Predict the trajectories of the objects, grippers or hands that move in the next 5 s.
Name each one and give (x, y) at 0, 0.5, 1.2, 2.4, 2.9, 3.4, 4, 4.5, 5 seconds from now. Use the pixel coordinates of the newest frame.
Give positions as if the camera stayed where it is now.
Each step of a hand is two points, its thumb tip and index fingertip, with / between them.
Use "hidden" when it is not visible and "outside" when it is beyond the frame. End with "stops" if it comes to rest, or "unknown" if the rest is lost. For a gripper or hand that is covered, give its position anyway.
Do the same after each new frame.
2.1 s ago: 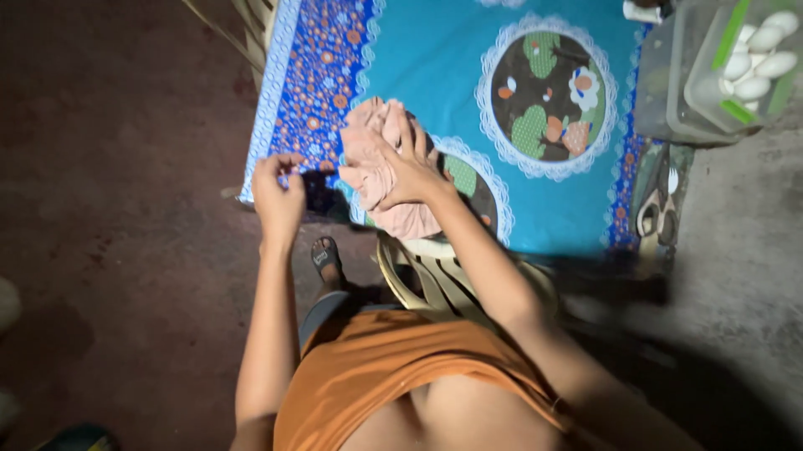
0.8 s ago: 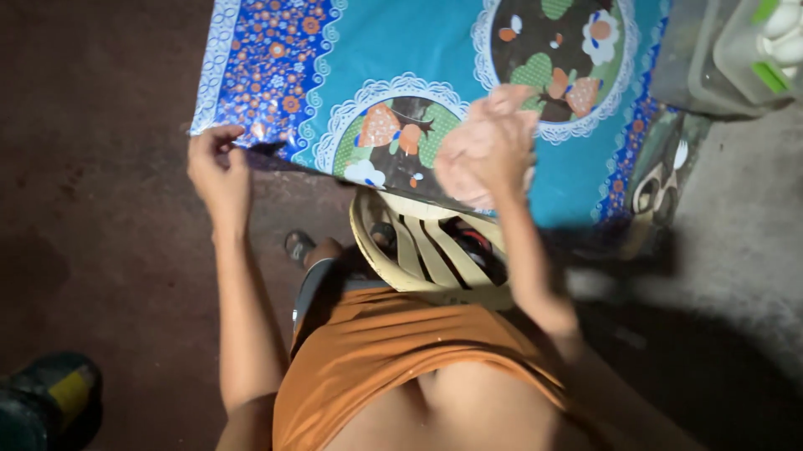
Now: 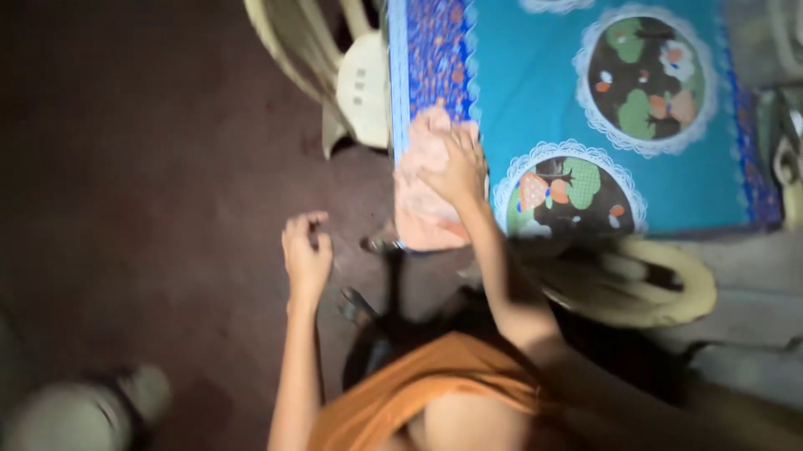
pink cloth: (434, 179) (425, 174) outside outside outside outside outside outside (454, 2)
left hand: (320, 243)/(323, 224) (319, 147)/(329, 130) outside outside outside outside outside outside outside
right hand: (422, 174)/(436, 131) (419, 145)/(436, 121) outside outside outside outside outside outside outside/(450, 7)

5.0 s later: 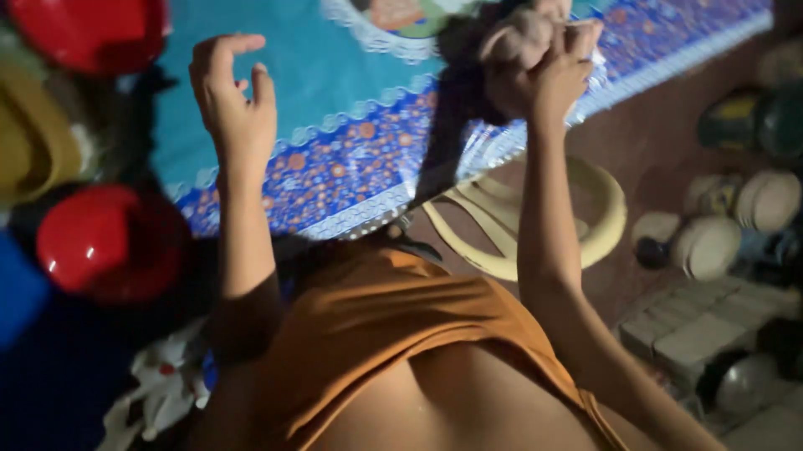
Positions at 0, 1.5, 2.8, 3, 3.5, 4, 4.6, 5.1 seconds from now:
pink cloth: (533, 53) outside outside (698, 34) (484, 96) (711, 67) (562, 51) (728, 13)
left hand: (259, 67)/(257, 44) (416, 3)/outside outside (500, 14)/outside (494, 23)/outside (530, 83)/(538, 67) (558, 90)/(559, 47) (428, 89)/(421, 62)
right hand: (517, 75)/(549, 54) (428, 7)/outside outside (686, 33)/(734, 13) (460, 140)/(465, 89) (683, 76)/(740, 41) (545, 75)/(572, 51) (717, 15)/outside

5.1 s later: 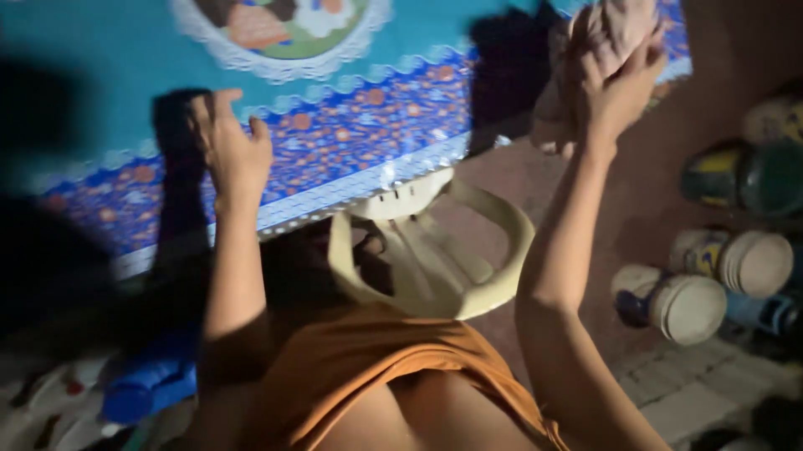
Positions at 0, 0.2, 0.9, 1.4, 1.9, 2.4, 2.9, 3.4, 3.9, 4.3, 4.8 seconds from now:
pink cloth: (597, 65) (420, 16) (144, 17) outside outside outside outside (96, 24) outside outside outside
left hand: (254, 120)/(236, 93) (156, 88)/(129, 60) outside outside (242, 20)/outside (239, 16)/outside (155, 41)/outside (73, 76)/(47, 55) outside outside outside
right hand: (586, 66)/(648, 27) (404, 41)/outside (140, 58)/outside outside outside outside outside (104, 73)/outside outside outside outside

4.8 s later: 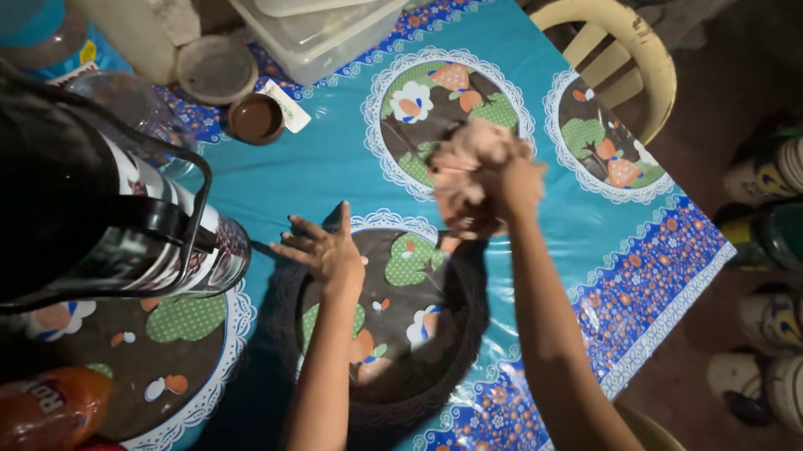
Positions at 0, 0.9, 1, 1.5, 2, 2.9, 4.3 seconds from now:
pink cloth: (477, 175) (474, 163) (513, 181) (442, 286) (467, 298) (696, 286) outside
left hand: (366, 263)/(343, 202) (365, 263)/(344, 205) (367, 264)/(345, 204) (409, 343)/(378, 294) (427, 351)/(421, 307) (531, 369)/(526, 324) outside/(625, 441)
right hand: (477, 174)/(498, 144) (471, 151)/(495, 147) (522, 176)/(536, 150) (418, 327)/(437, 274) (440, 338)/(429, 272) (686, 296)/(720, 284) outside

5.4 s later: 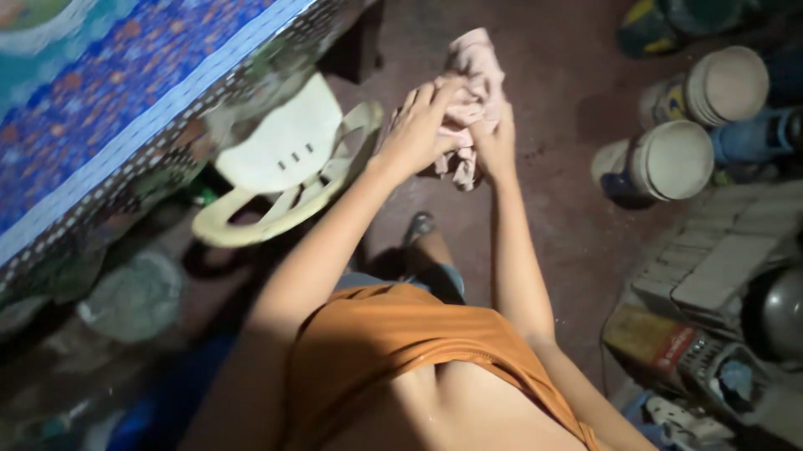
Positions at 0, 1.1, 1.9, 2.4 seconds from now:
pink cloth: (470, 103) outside outside outside
left hand: (464, 137)/(462, 68) outside outside outside
right hand: (474, 114)/(490, 83) outside outside outside

